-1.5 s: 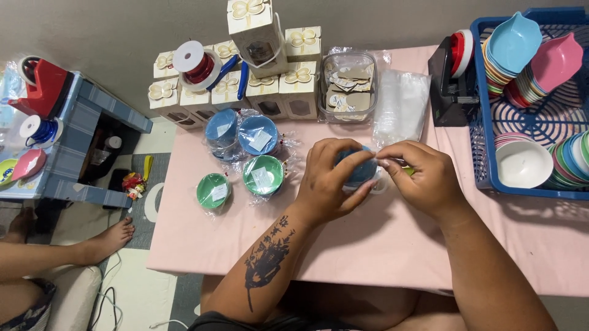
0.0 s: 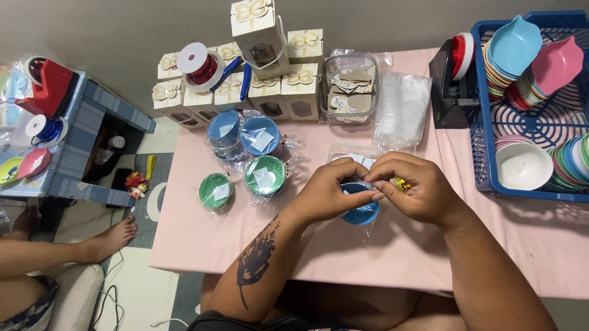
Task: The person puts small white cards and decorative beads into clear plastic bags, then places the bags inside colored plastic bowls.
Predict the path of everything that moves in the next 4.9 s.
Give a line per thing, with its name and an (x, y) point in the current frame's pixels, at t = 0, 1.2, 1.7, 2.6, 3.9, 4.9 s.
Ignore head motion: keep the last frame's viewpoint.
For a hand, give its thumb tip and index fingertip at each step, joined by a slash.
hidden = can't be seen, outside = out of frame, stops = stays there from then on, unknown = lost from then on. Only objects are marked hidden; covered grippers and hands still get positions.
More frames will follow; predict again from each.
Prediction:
left hand: (377, 197)/(369, 182) (373, 185)/(378, 180) (376, 190)/(377, 191) (377, 190)/(377, 190) (372, 183)/(372, 185) (373, 185)/(371, 190)
right hand: (373, 179)/(367, 180) (382, 173)/(375, 172) (380, 177)/(374, 165) (386, 171)/(383, 164) (404, 178)/(407, 184) (406, 181)/(408, 184)

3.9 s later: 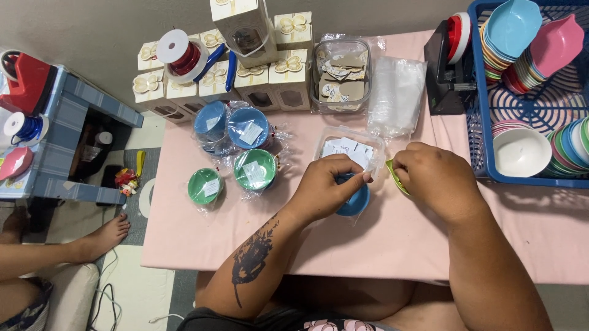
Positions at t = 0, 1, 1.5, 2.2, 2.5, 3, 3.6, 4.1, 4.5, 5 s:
blue bowl in clear plastic bag: (352, 195) (351, 195) (351, 196) (351, 196) (351, 195) (353, 192) (350, 186) stops
small red twist tie: hidden hidden hidden hidden (388, 166) (380, 164) (372, 161) stops
left hand: (367, 175)/(367, 176) (368, 177)/(367, 182) (369, 177)/(366, 182) (369, 177)/(367, 182) (369, 175)/(367, 180) (366, 172)/(374, 172) (361, 163)/(368, 161) stops
right hand: (400, 168)/(403, 174) (402, 171)/(405, 174) (404, 172)/(406, 176) (406, 165)/(410, 162) (396, 166)/(392, 167) (389, 157)/(386, 163) (379, 152)/(373, 156) (370, 164)/(368, 156) (371, 160)/(368, 160) (377, 163)/(378, 162)

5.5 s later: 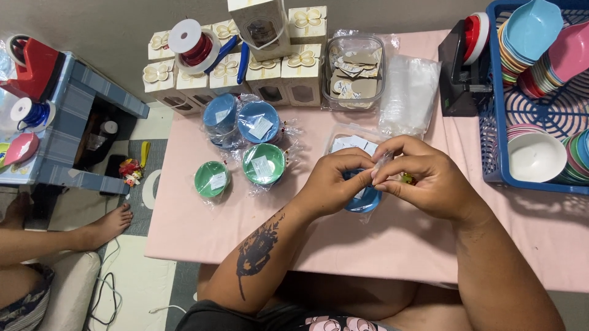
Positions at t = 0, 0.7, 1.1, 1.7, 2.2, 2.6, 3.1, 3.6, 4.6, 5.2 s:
blue bowl in clear plastic bag: (361, 191) (364, 179) (363, 180) (362, 182) (361, 180) (361, 179) (361, 175) (361, 173) (362, 173) (364, 177)
left hand: (376, 171)/(382, 173) (376, 164)/(376, 155) (373, 162)/(372, 156) (373, 167)/(375, 160) (371, 164)/(373, 157) (372, 164)/(373, 157) (369, 161)/(365, 152) (368, 160)/(375, 155) (367, 157)/(373, 148) (369, 155)/(370, 149)
right hand: (377, 185)/(375, 179) (382, 158)/(385, 155) (385, 157)/(386, 155) (382, 167)/(386, 163) (377, 162)/(387, 136) (377, 159)/(376, 148) (376, 156)/(380, 145) (375, 154)/(382, 144) (377, 153)/(384, 146) (377, 153)/(384, 138)

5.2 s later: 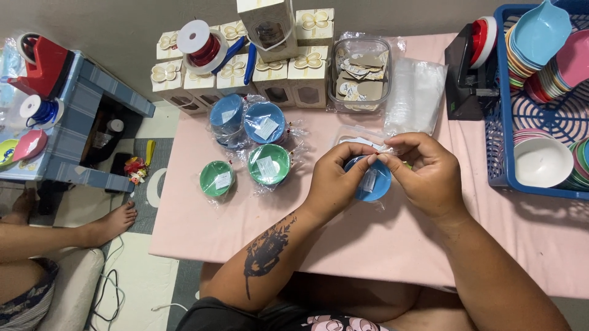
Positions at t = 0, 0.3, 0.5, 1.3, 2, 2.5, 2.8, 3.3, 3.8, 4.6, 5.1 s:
blue bowl in clear plastic bag: (368, 179) (369, 179) (370, 180) (364, 190) (368, 194) (365, 195) (366, 194) (368, 192) (364, 189) stops
small red twist tie: (377, 154) (379, 153) (379, 155) (389, 181) (387, 169) (386, 171) (384, 169) (384, 165) (381, 167) (385, 176) (385, 174)
left hand: (373, 157)/(374, 151) (375, 156)/(375, 151) (376, 157)/(375, 152) (384, 170)/(386, 166) (382, 171)/(382, 170) (383, 173)/(379, 173) (382, 178)/(381, 173) (382, 174)/(382, 171) (377, 166)/(376, 163) (391, 171)/(391, 169) (390, 171)/(389, 168)
right hand: (382, 155)/(389, 140) (386, 156)/(398, 129) (386, 157)/(397, 130) (395, 170)/(390, 140) (391, 169)/(391, 162) (387, 171)/(389, 165) (389, 166)/(387, 161) (388, 162)/(386, 158) (387, 165)/(386, 142) (390, 170)/(388, 140) (386, 164)/(390, 148)

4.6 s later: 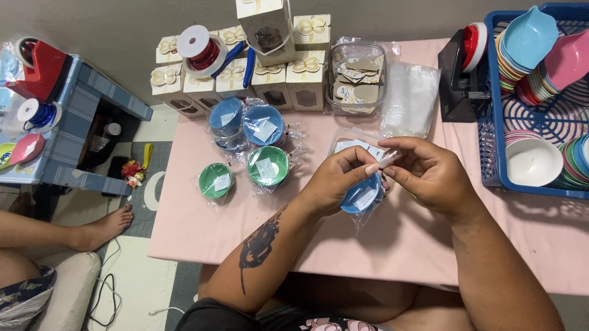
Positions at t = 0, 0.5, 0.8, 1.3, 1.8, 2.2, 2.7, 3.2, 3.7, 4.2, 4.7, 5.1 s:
blue bowl in clear plastic bag: (361, 192) (360, 191) (364, 179) (363, 173) hidden hidden hidden (363, 171) (363, 180) (361, 172) (364, 181) (364, 181)
small red twist tie: (382, 177) (382, 175) (380, 159) (378, 156) (377, 155) (378, 155) (375, 154) (376, 152) (377, 158) (376, 154) (379, 160) (379, 160)
left hand: (388, 172)/(388, 170) (387, 171)/(386, 168) (374, 165)/(376, 159) (371, 160)/(375, 159) (371, 154)/(376, 154) (373, 156)/(378, 155) (373, 154)/(376, 155) (371, 156)/(376, 156) (371, 159)/(373, 157) (370, 157)/(373, 153) (372, 158)/(373, 158) (375, 160)/(376, 154)
right hand: (387, 171)/(385, 142) (383, 165)/(387, 149) (382, 158)/(382, 152) (382, 159)/(381, 156) (382, 158)/(384, 155) (382, 158)/(382, 154) (384, 156)/(381, 152) (379, 159)/(383, 158) (380, 159)/(383, 160) (380, 157)/(382, 155) (380, 160)/(383, 161) (383, 160)/(385, 160)

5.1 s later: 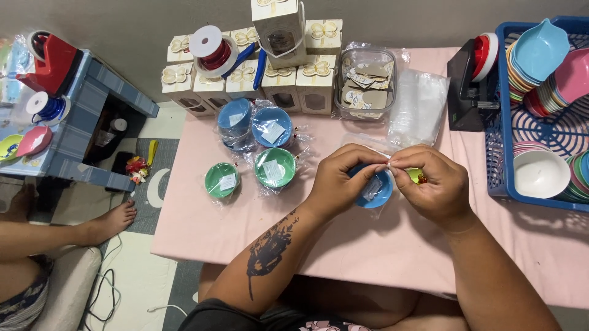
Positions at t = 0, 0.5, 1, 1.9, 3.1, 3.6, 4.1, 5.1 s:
blue bowl in clear plastic bag: (371, 186) (370, 183) (374, 193) (374, 198) (387, 130) (374, 137) (354, 138) (337, 132)
small red twist tie: (387, 165) (388, 165) (386, 173) (392, 174) (418, 139) (405, 144) (376, 142) (357, 136)
clear tub of white cards: (368, 150) (368, 150) (368, 150) (368, 150) (375, 172) (370, 181) (368, 197) (365, 197)
left hand: (382, 166)/(384, 159) (381, 165)/(384, 160) (387, 181)/(386, 169) (389, 182)/(389, 175) (381, 182)/(374, 163) (361, 201)/(364, 198) (364, 217)/(363, 213) (362, 216)/(362, 213)
right hand: (391, 166)/(393, 166) (394, 161)/(395, 158) (390, 165)/(388, 169) (393, 169)/(392, 174) (428, 144)/(426, 139) (415, 148)/(414, 144) (387, 143)/(382, 140) (358, 141)/(368, 143)

